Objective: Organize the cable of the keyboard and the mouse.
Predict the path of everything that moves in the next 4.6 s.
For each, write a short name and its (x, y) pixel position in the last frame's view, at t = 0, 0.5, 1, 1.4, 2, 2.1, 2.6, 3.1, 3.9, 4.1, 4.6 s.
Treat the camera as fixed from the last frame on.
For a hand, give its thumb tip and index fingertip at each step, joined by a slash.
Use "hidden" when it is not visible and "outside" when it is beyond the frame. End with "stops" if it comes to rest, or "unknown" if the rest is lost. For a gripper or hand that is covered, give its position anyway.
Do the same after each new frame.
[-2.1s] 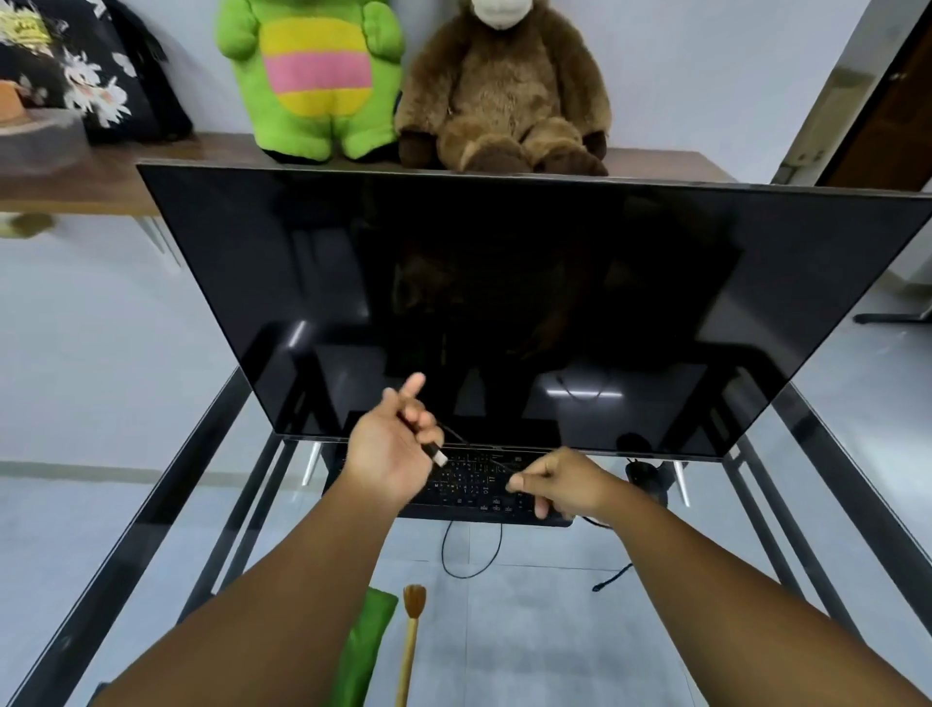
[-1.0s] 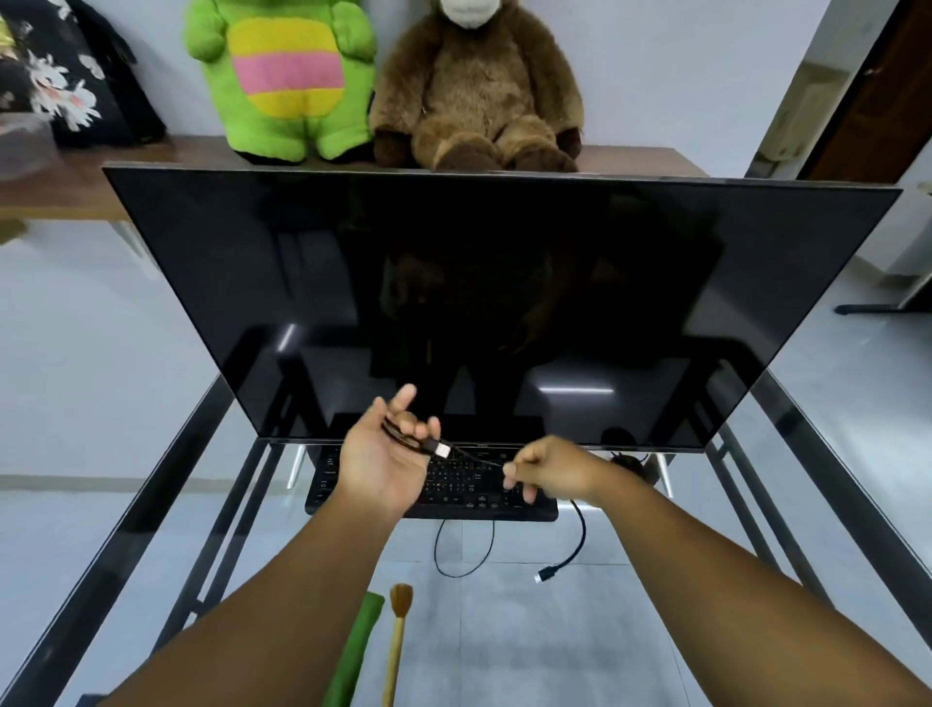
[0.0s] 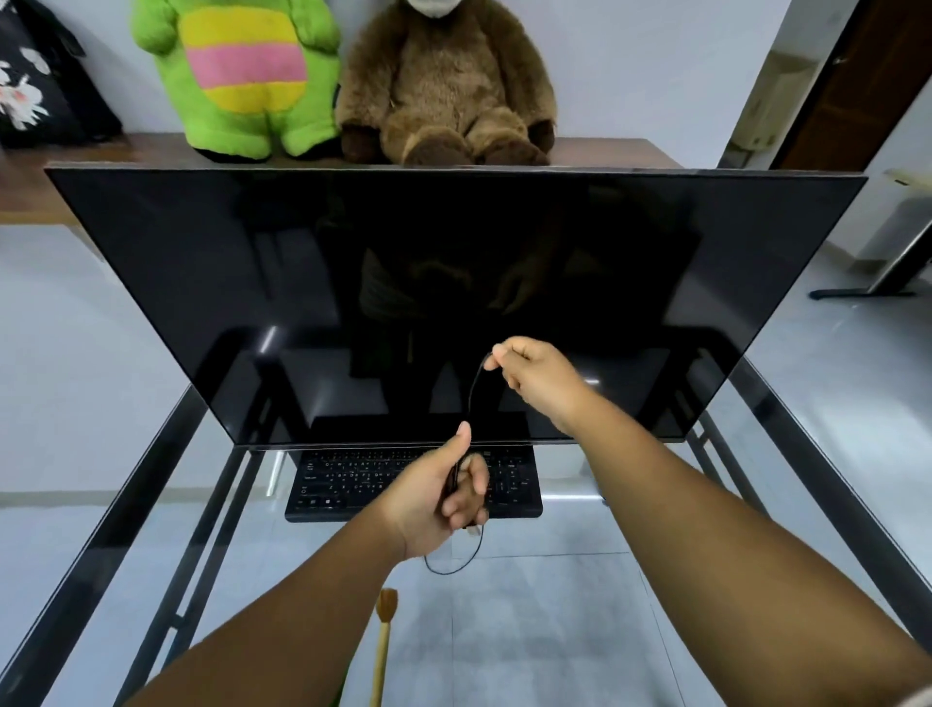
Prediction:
black USB cable: (469, 408) (456, 433) (464, 431) (469, 431) (472, 423) (475, 425) (482, 415) (478, 419) (483, 422) (486, 420) (493, 402)
left hand: (470, 423)/(481, 491) (438, 404)/(414, 452) (428, 384)/(416, 438) (439, 384)/(424, 439) (439, 388)/(454, 419) (440, 395)/(457, 427) (457, 387)/(467, 415) (454, 389)/(464, 413) (452, 394)/(461, 419) (456, 393)/(468, 414) (492, 440)/(483, 401)
right hand: (497, 348)/(488, 371) (503, 423)/(498, 426) (492, 433)/(490, 439) (483, 448)/(483, 452) (498, 428)/(503, 432) (502, 425)/(505, 433) (508, 405)/(504, 411) (511, 413)/(501, 394) (504, 405)/(502, 413) (505, 415)/(507, 417) (515, 404)/(514, 407)

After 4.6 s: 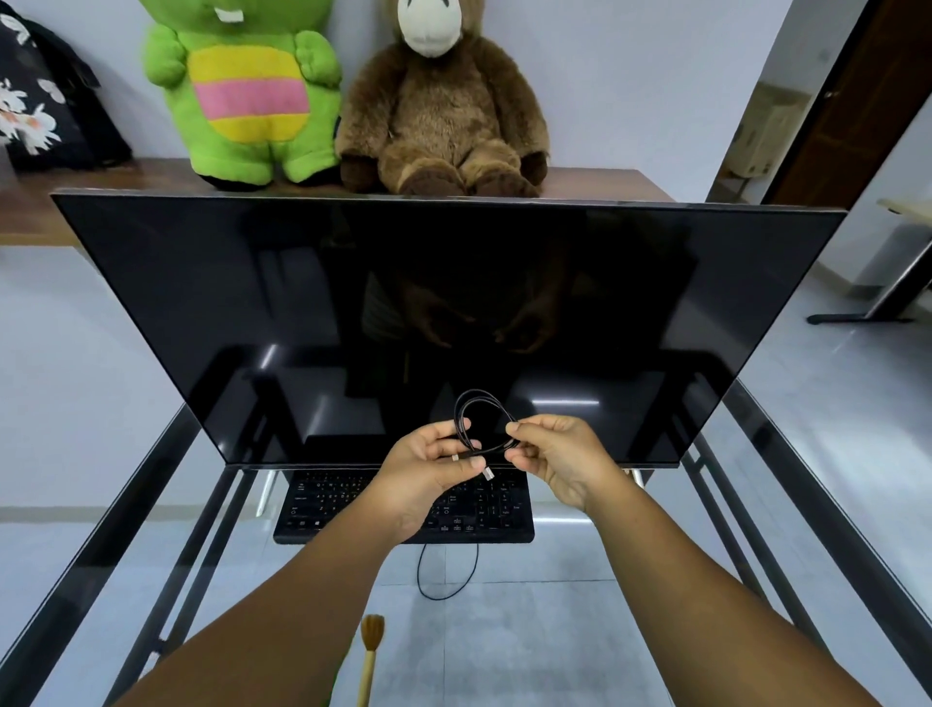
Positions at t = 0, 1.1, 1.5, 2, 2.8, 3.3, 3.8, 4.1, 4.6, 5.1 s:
black USB cable: (484, 426) (549, 488) (570, 501) (567, 500) (564, 501) (564, 501) (564, 501) (564, 501) (564, 501) hidden
green cloth with black trim: (326, 677) (326, 677) (326, 677) (326, 677) (326, 677) (326, 677) outside outside (109, 657) outside
small wooden brush: (368, 663) (368, 663) (368, 663) (368, 663) (368, 663) (368, 663) outside (360, 675) (366, 541) (181, 300)
left hand: (481, 464)/(473, 425) (535, 492)/(537, 492) (556, 501)/(558, 503) (554, 493)/(545, 493) (512, 504)/(512, 494) (322, 589)/(304, 568) (293, 683)/(263, 690) (302, 665)/(277, 673) (286, 524)/(280, 513) (41, 281)/(39, 279)
right hand: (505, 428)/(505, 431) (602, 522)/(617, 491) (608, 553)/(628, 511) (608, 553)/(629, 512) (590, 573)/(607, 526) (436, 628)/(444, 593) (359, 692)/(375, 702) (382, 657)/(395, 670) (379, 522)/(397, 535) (204, 292)/(233, 309)

